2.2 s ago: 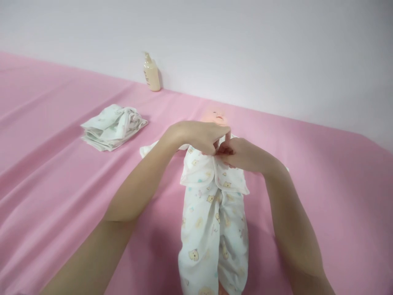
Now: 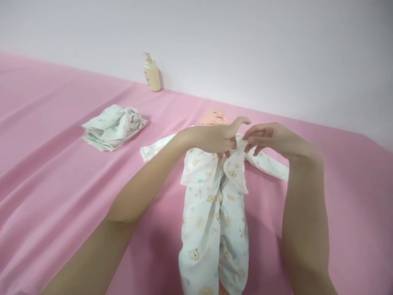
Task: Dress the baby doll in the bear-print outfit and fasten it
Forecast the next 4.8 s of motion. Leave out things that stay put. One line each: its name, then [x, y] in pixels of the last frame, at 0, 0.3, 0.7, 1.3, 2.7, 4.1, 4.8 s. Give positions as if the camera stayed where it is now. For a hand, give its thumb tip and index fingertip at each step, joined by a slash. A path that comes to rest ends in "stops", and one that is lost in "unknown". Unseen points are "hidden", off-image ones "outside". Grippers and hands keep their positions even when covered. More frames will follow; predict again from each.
white bear-print baby shirt: [214, 160] [215, 153] [213, 150] [216, 170] stops
white bear-print baby pants: [215, 228] [215, 228] [215, 228] [217, 237] [212, 267] [213, 261] [217, 291]
left hand: [232, 147]/[248, 124] [220, 142]/[224, 126] [190, 113]/[191, 111] [212, 160]/[212, 150] [209, 190]/[201, 185] [206, 209]/[201, 185] [207, 274]/[204, 223]
right hand: [244, 140]/[245, 142] [267, 140]/[276, 141] [229, 137]/[229, 133] [216, 164]/[223, 149] [219, 182]/[225, 181] [217, 191]/[224, 179] [217, 261]/[230, 210]

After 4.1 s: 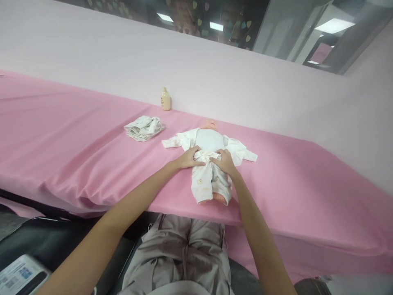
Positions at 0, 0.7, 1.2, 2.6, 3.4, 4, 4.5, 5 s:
white bear-print baby pants: [210, 176] [213, 180] [215, 184] [199, 230] [201, 268] [204, 240] [217, 249] [211, 245]
left hand: [206, 163]/[202, 155] [207, 187]/[205, 170] [210, 190]/[210, 183] [193, 226]/[199, 209] [184, 265]/[182, 246] [160, 233]/[171, 237] [169, 240]/[167, 245] [172, 226]/[175, 222]
right hand: [211, 160]/[215, 155] [212, 183]/[219, 166] [222, 187]/[221, 181] [201, 240]/[207, 231] [228, 265]/[250, 288] [232, 255]/[237, 261] [257, 268]/[274, 290] [252, 244]/[267, 263]

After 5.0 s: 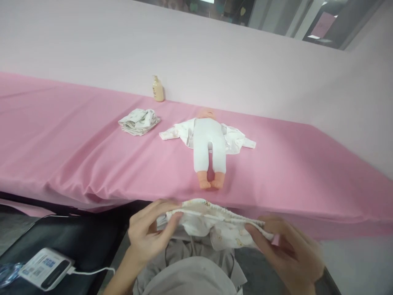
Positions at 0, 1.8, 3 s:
white bear-print baby pants: [215, 225] [224, 261] [220, 268]
left hand: [178, 211]/[181, 208] [215, 271]/[210, 237] outside/[210, 276]
right hand: [252, 221]/[265, 235] [232, 270]/[232, 249] [228, 277]/[223, 260]

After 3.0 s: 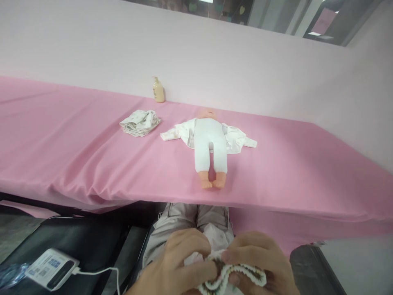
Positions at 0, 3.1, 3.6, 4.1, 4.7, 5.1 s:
white bear-print baby pants: [222, 266] [172, 154] [155, 140] stops
left hand: outside/[213, 275] [168, 169]/[175, 155] [152, 142]/[155, 142] unknown
right hand: [231, 276]/[226, 258] outside/[238, 265] [260, 289]/[247, 249] [245, 247]/[237, 235] [244, 248]/[237, 230] [243, 244]/[234, 230]

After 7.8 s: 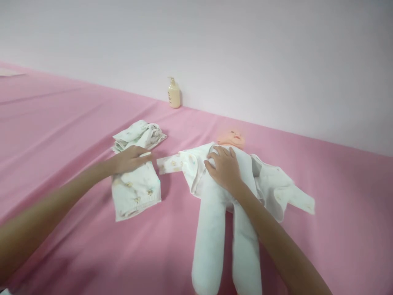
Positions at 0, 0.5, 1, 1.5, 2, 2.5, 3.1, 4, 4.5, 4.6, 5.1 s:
baby doll with white cloth body: [229, 180] [229, 180] [229, 180] [229, 180] [229, 180] [227, 175] [228, 176] [235, 175] [243, 174] [244, 174] [250, 170]
white bear-print baby pants: hidden hidden [82, 186] [90, 176] stops
right hand: [207, 159]/[207, 159] [207, 160]/[208, 160] [207, 160]/[207, 161] [209, 159]/[211, 153] [210, 156]/[212, 149] [209, 151]/[210, 148] [209, 151]/[211, 146] [222, 151]/[224, 136] [236, 147]/[236, 132] [237, 147]/[237, 132] [246, 142]/[248, 127]

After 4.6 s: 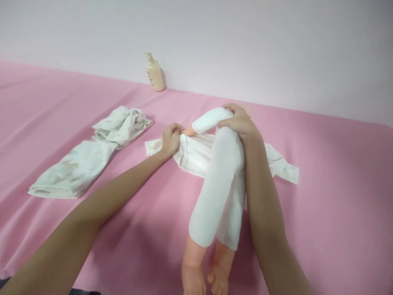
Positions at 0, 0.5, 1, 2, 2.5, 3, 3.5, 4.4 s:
baby doll with white cloth body: [230, 152] [236, 146] [220, 152] [218, 155] [205, 133] [141, 93] [132, 105] [151, 125]
white bear-print baby shirt: [218, 158] [215, 159] [217, 159] [213, 161] [218, 163] [191, 164] stops
left hand: [177, 134]/[183, 132] [178, 138]/[184, 134] [181, 134]/[185, 131] [220, 152]/[211, 136] [201, 129]/[189, 115] [142, 84]/[148, 75] [147, 100]/[147, 78] [170, 128]/[174, 113]
right hand: [222, 125]/[222, 109] [231, 118]/[233, 103] [211, 129]/[211, 114] [247, 143]/[241, 137] [244, 156]/[245, 139] [225, 141]/[220, 139] unknown

